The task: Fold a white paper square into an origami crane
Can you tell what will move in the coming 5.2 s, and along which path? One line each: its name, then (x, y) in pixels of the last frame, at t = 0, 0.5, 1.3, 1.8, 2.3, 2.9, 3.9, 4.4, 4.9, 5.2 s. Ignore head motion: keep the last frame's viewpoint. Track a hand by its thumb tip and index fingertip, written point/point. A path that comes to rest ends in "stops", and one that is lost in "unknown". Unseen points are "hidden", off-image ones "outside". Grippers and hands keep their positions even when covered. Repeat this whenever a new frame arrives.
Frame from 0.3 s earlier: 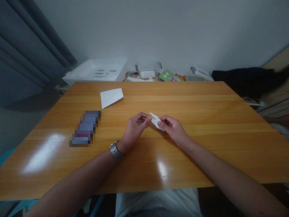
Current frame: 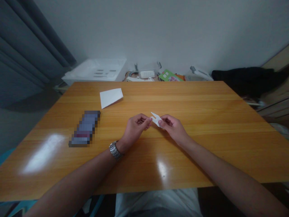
white origami crane: (157, 120) (155, 121) (157, 117) (156, 120) (157, 121) (156, 120) (156, 119) (157, 119) (157, 126) (156, 130)
left hand: (153, 118)/(150, 123) (156, 123)/(153, 121) (154, 123)/(152, 120) (154, 120)/(156, 118) (154, 120)/(153, 122) (152, 118)/(150, 121) (150, 117)/(148, 121) (150, 117)/(148, 121) (153, 121)/(151, 125) (153, 123)/(151, 127)
right hand: (158, 121)/(159, 122) (158, 122)/(157, 121) (161, 118)/(162, 120) (161, 119)/(161, 121) (161, 119)/(161, 120) (161, 119)/(161, 121) (162, 118)/(163, 119) (162, 118)/(163, 120) (163, 123)/(161, 116) (162, 130)/(160, 127)

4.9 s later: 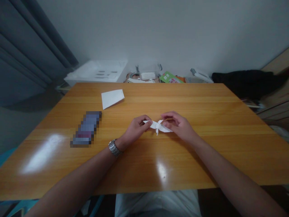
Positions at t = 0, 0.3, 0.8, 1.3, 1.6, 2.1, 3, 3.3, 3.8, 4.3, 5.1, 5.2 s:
white origami crane: (157, 127) (157, 131) (165, 117) (182, 104) stops
left hand: (153, 122)/(151, 126) (154, 124)/(152, 128) (144, 113)/(145, 119) (145, 115)/(144, 121) (145, 115)/(144, 121) (145, 116)/(144, 122) (143, 113)/(144, 117) (123, 101)/(123, 97) (120, 105)/(119, 102) (119, 103)/(119, 103) (118, 106)/(117, 104) (118, 106)/(117, 104)
right hand: (163, 124)/(162, 117) (162, 131)/(160, 128) (170, 115)/(172, 115) (186, 104)/(188, 105) (186, 105)/(187, 105) (188, 104)/(189, 103) (159, 127)/(155, 120) stops

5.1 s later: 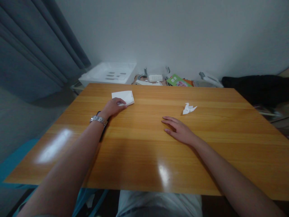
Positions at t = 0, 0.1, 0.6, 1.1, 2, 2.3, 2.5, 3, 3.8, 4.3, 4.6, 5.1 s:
white perforated paper square: (123, 98) (124, 99) (123, 98) (122, 98) (151, 118) (157, 123) (158, 125) (160, 130) (160, 129) stops
white perforated paper square: hidden hidden (126, 103) (124, 101) (122, 98) stops
left hand: (126, 106)/(125, 104) (126, 107)/(125, 104) (124, 104)/(124, 105) (120, 101)/(120, 101) (147, 128)/(151, 125) (152, 136)/(155, 134) (155, 139)/(157, 136) (158, 128)/(160, 119) (157, 128)/(157, 117) (157, 128)/(155, 117) (157, 128)/(155, 116) (154, 125)/(152, 113)
right hand: (166, 130)/(161, 122) (166, 129)/(162, 122) (166, 129)/(162, 122) (166, 129)/(162, 122) (169, 122)/(166, 118) (171, 121)/(168, 117) (168, 124)/(163, 118) (163, 131)/(158, 121) (157, 126)/(155, 115) (161, 126)/(162, 115) (166, 126)/(166, 114) (165, 126)/(166, 115)

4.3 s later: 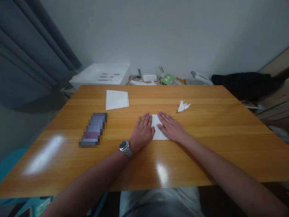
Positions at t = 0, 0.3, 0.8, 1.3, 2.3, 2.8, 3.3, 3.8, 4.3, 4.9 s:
white perforated paper square: (156, 127) (157, 127) (156, 126) (158, 127) (154, 121) (155, 122) (155, 123) (155, 123) (156, 125) (157, 126)
left hand: (154, 127)/(152, 117) (154, 127)/(151, 115) (151, 125)/(149, 113) (156, 135)/(158, 122) (153, 131)/(155, 123) (153, 130)/(154, 123) (153, 127)/(153, 118) (152, 126)/(150, 117) (152, 127)/(151, 118) (151, 125)/(150, 121)
right hand: (158, 125)/(158, 114) (162, 125)/(162, 113) (162, 125)/(162, 114) (163, 124)/(161, 113) (163, 134)/(158, 127) (165, 127)/(163, 128) (163, 124)/(160, 121) (162, 125)/(161, 116) (162, 126)/(161, 119) (163, 125)/(162, 121)

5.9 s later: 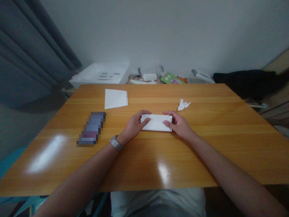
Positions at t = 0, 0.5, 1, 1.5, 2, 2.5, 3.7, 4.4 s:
white perforated paper square: (156, 122) (158, 125) (158, 126) (159, 126) (159, 126) (159, 126) (159, 130) (160, 132)
left hand: (149, 119)/(150, 114) (152, 120)/(152, 118) (152, 119)/(153, 118) (153, 121)/(154, 119) (153, 121)/(153, 119) (153, 121)/(153, 119) (155, 124)/(156, 122) (157, 126)/(157, 122)
right hand: (163, 122)/(163, 115) (163, 123)/(163, 120) (164, 122)/(164, 120) (164, 121)/(164, 121) (164, 121)/(164, 121) (164, 122)/(164, 121) (163, 124)/(162, 124) (162, 127)/(161, 128)

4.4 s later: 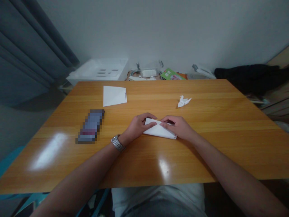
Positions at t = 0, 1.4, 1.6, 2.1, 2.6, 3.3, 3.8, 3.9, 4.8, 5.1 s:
white perforated paper square: (159, 129) (159, 126) (159, 127) (160, 129) (162, 134) (163, 136) (163, 135) (163, 133) (163, 126) (163, 126)
left hand: (156, 124)/(156, 119) (153, 116)/(150, 119) (154, 116)/(151, 119) (155, 119)/(153, 122) (157, 123)/(155, 126) (157, 124)/(156, 126) (157, 121)/(156, 125) (157, 119)/(156, 122) (155, 116)/(154, 120) (155, 116)/(155, 121)
right hand: (162, 124)/(160, 125) (163, 122)/(162, 123) (163, 123)/(162, 124) (162, 125)/(162, 126) (160, 126)/(159, 128) (159, 126)/(160, 131) (160, 125)/(161, 130) (161, 123)/(162, 129) (163, 117)/(163, 122) (164, 117)/(164, 122)

